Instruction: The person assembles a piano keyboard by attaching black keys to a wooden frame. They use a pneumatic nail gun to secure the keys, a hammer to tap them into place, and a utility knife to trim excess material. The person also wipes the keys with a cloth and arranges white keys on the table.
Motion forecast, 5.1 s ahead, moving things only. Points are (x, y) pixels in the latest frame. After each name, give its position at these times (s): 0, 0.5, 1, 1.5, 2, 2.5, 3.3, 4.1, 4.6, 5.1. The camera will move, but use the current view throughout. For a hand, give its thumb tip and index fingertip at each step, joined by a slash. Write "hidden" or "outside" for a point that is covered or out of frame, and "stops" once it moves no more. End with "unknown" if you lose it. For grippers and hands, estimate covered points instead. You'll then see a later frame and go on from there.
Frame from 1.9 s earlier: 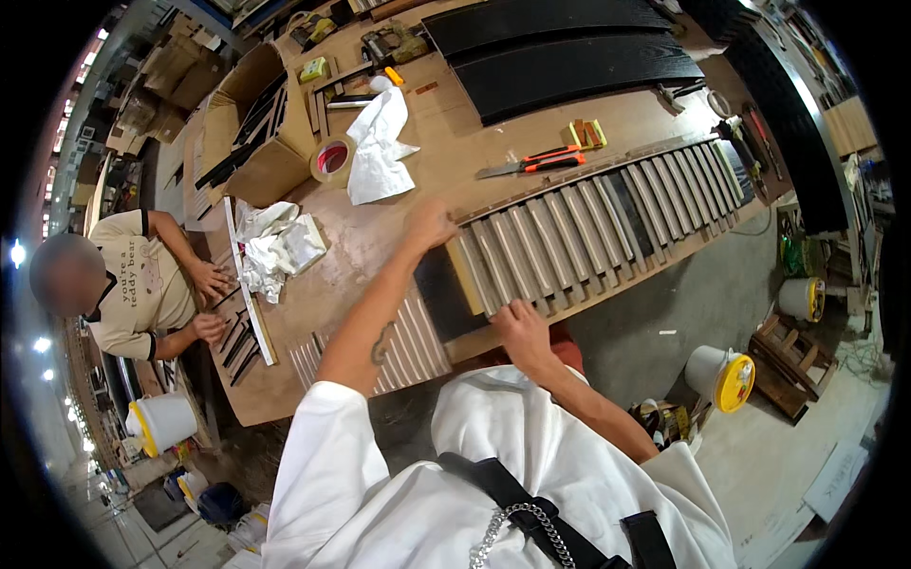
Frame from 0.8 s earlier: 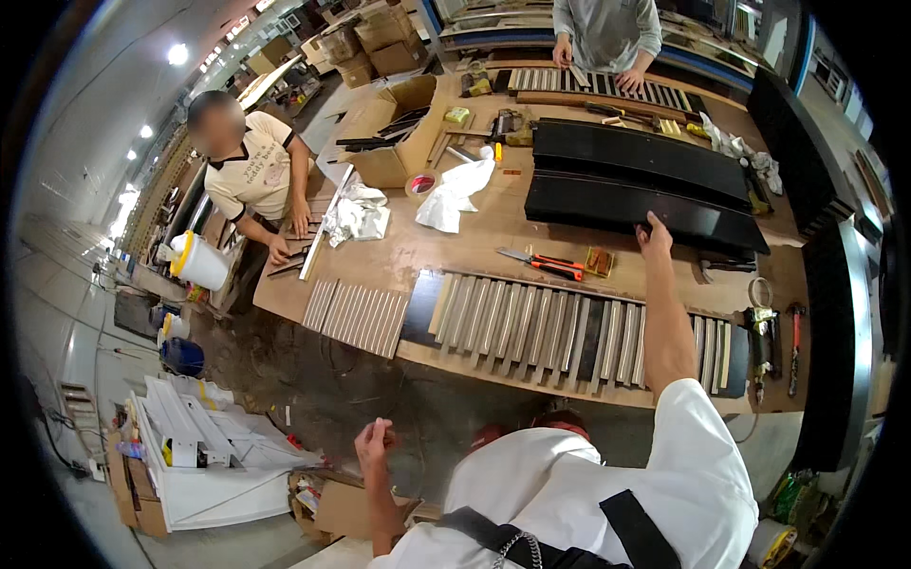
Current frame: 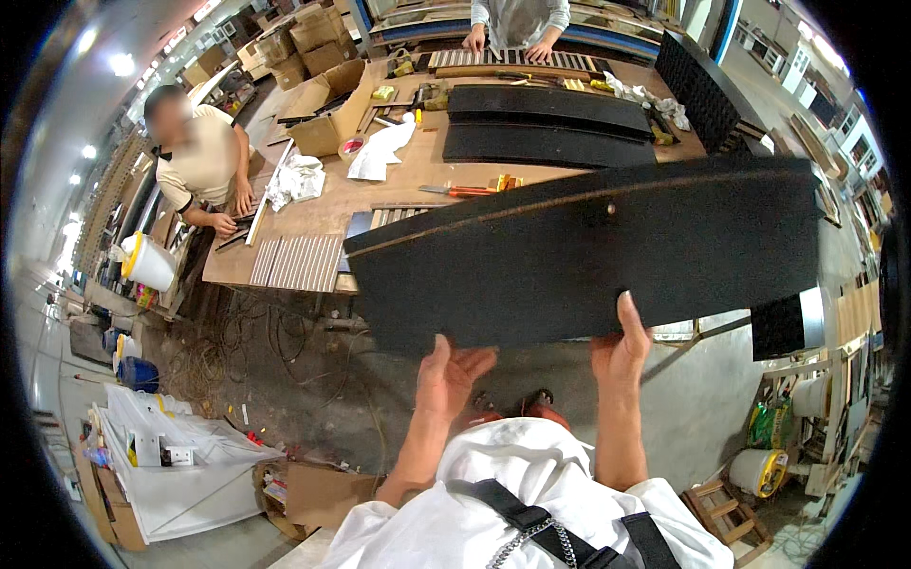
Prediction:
long black wood-grain panel: (591, 256) (738, 110) (669, 271) (470, 255) (588, 185) (538, 291) (500, 310) (512, 309) (496, 305) (504, 225)
left hand: (444, 342)/(462, 338) (439, 261)/(541, 322) (504, 273)/(523, 260) (419, 295)/(422, 277) (823, 290)/(829, 172) (416, 328)/(433, 318) (388, 320)/(392, 316) (385, 327)/(392, 329) (392, 333)/(399, 334) (401, 252)/(405, 255)
right hand: (622, 299)/(623, 279) (771, 167)/(767, 151) (809, 302)/(792, 240) (671, 323)/(655, 321) (717, 204)/(741, 196) (669, 341)/(662, 324) (627, 351)/(620, 347) (614, 342)/(608, 342) (625, 344)/(618, 342) (640, 293)/(634, 285)

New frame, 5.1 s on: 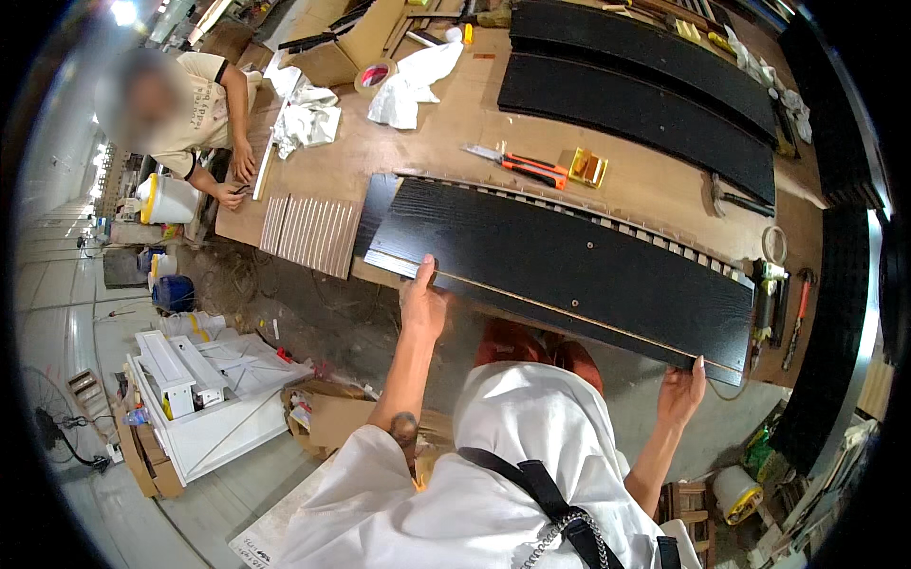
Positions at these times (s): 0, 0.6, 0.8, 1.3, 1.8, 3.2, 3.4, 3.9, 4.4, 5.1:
long black wood-grain panel: (569, 270) (566, 268) (564, 270) (564, 273) (566, 275) (556, 263) (559, 257) (565, 270) (577, 238) (570, 226)
left hand: (427, 260)/(434, 253) (420, 254)/(431, 250) (418, 252)/(428, 255) (427, 249)/(430, 294) (477, 235)/(461, 200) (427, 222)/(412, 193) (479, 201)/(468, 185) (475, 202)/(462, 201) (503, 212)/(479, 183) (450, 220)/(425, 185)
right hand: (701, 365)/(699, 352) (692, 343)/(677, 352) (689, 343)/(674, 347) (679, 330)/(660, 364) (673, 279)/(707, 268) (712, 313)/(733, 299) (697, 263)/(705, 252) (691, 256)/(698, 261) (691, 223)/(698, 211) (708, 282)/(713, 249)

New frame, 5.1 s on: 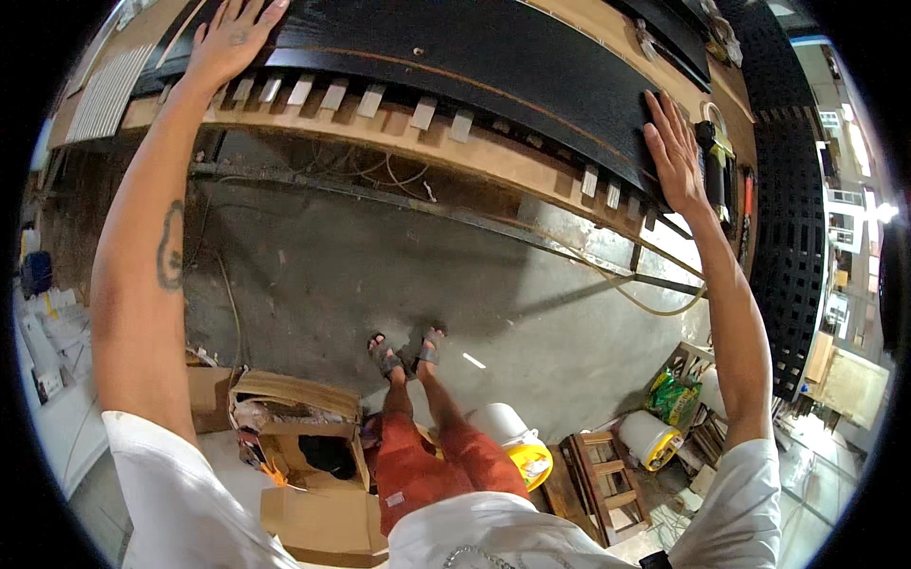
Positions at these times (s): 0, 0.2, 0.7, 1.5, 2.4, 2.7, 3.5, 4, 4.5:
long black wood-grain panel: (441, 46) (456, 43) (425, 35) (423, 65) (469, 46) stops
yellow pneumatic nail gun: (716, 168) (716, 168) (716, 168) (716, 168) (716, 168) (724, 179) (869, 232) hidden (860, 193)
left hand: (271, 25)/outside outside outside (307, 283)/(284, 306) unknown
right hand: (652, 131)/(654, 96) (661, 145)/(664, 111) (652, 148)/(664, 120) (634, 158)/(657, 137) (698, 202)/(707, 198) (683, 182)/(711, 176) (851, 255)/(844, 237) (852, 241)/(850, 205) (870, 226)/(843, 194)

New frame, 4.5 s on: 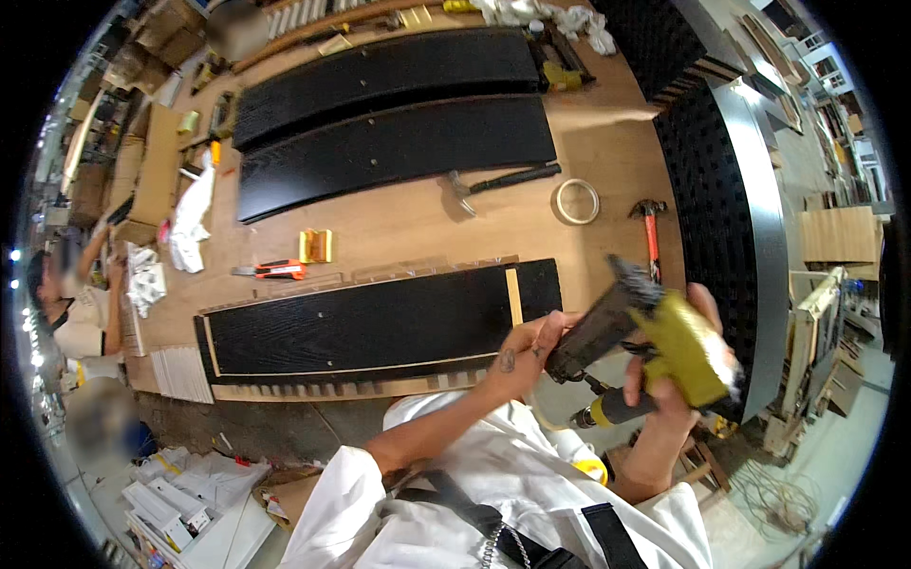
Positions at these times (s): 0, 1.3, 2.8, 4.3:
long black wood-grain panel: (342, 330) (339, 334) (345, 335) (368, 360)
yellow pneumatic nail gun: (648, 346) (530, 294) (489, 296) (438, 303)
left hand: (554, 323)/(574, 315) (440, 326)/(452, 295) (443, 323)/(450, 291) (363, 319)/(347, 292)
right hand: (656, 388)/(680, 291) (526, 317)/(534, 275) (483, 323)/(494, 278) (419, 331)/(449, 288)

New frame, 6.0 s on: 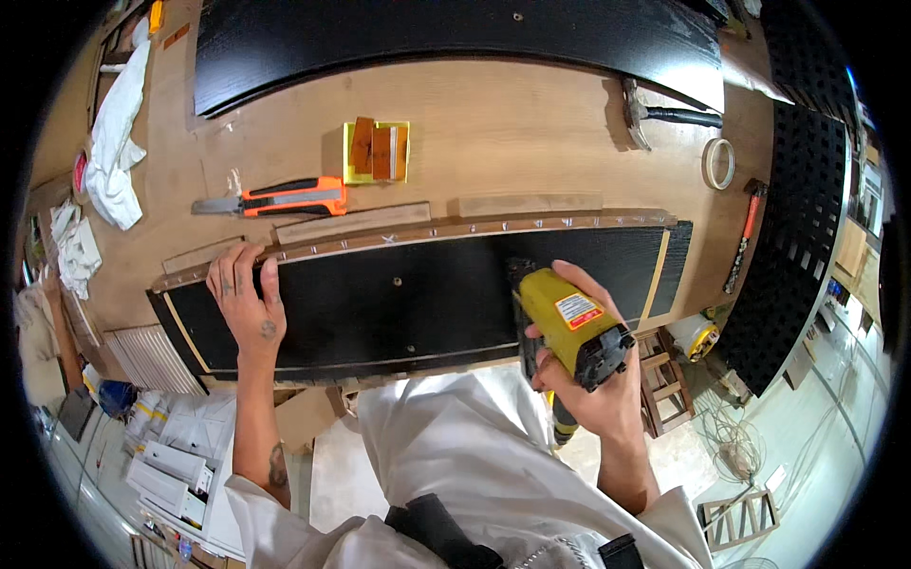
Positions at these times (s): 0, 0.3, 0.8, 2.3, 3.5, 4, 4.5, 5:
long black wood-grain panel: (403, 303) (408, 303) (406, 302) (349, 300) (309, 308) (311, 313) (300, 318) (299, 316)
yellow pneumatic nail gun: (565, 324) (537, 313) (534, 312) (391, 332) (312, 334) (374, 358) (299, 342) (289, 345)
left hand: (271, 260)/(257, 247) (273, 265)/(262, 249) (271, 266)/(262, 250) (294, 267)/(277, 251) (287, 272)/(278, 249) (212, 297)/(174, 288) (206, 320)/(184, 303) (201, 326)/(185, 306)
right hand: (548, 359)/(559, 274) (514, 351)/(530, 265) (507, 349)/(530, 267) (362, 377)/(394, 277) (301, 385)/(316, 279) (366, 383)/(366, 292) (289, 378)/(297, 292) (274, 370)/(299, 289)

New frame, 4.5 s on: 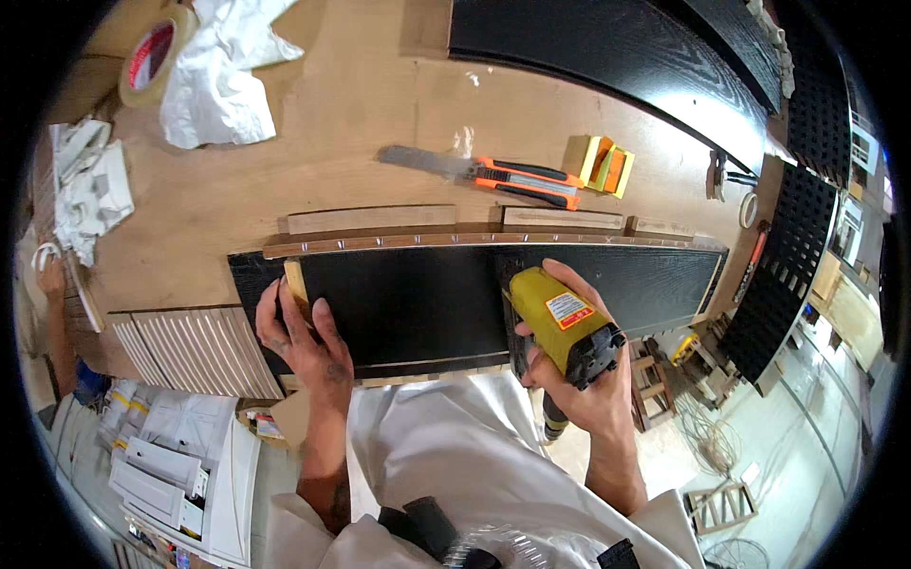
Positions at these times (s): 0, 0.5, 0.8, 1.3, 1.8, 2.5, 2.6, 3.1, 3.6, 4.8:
long black wood-grain panel: (491, 303) (490, 300) (486, 301) (468, 306) (453, 306) (429, 311) (429, 312) (427, 314) (466, 274) (587, 290)
yellow pneumatic nail gun: (558, 323) (555, 325) (554, 325) (524, 329) (500, 325) (446, 329) (447, 330) (403, 334) (368, 332) (629, 437)
left hand: (317, 303)/(285, 280) (316, 312)/(284, 284) (317, 314)/(285, 284) (322, 314)/(288, 285) (328, 313)/(293, 285) (334, 314)/(299, 284) (335, 314)/(300, 284) (341, 311)/(310, 283) (346, 306)/(311, 280) (484, 235)/(421, 208)
right hand: (539, 361)/(548, 275) (528, 354)/(547, 272) (526, 356)/(552, 274) (495, 364)/(516, 273) (468, 370)/(489, 266) (419, 378)/(439, 269) (416, 377)/(439, 269) (375, 385)/(399, 269) (359, 382)/(360, 262) (612, 454)/(637, 416)

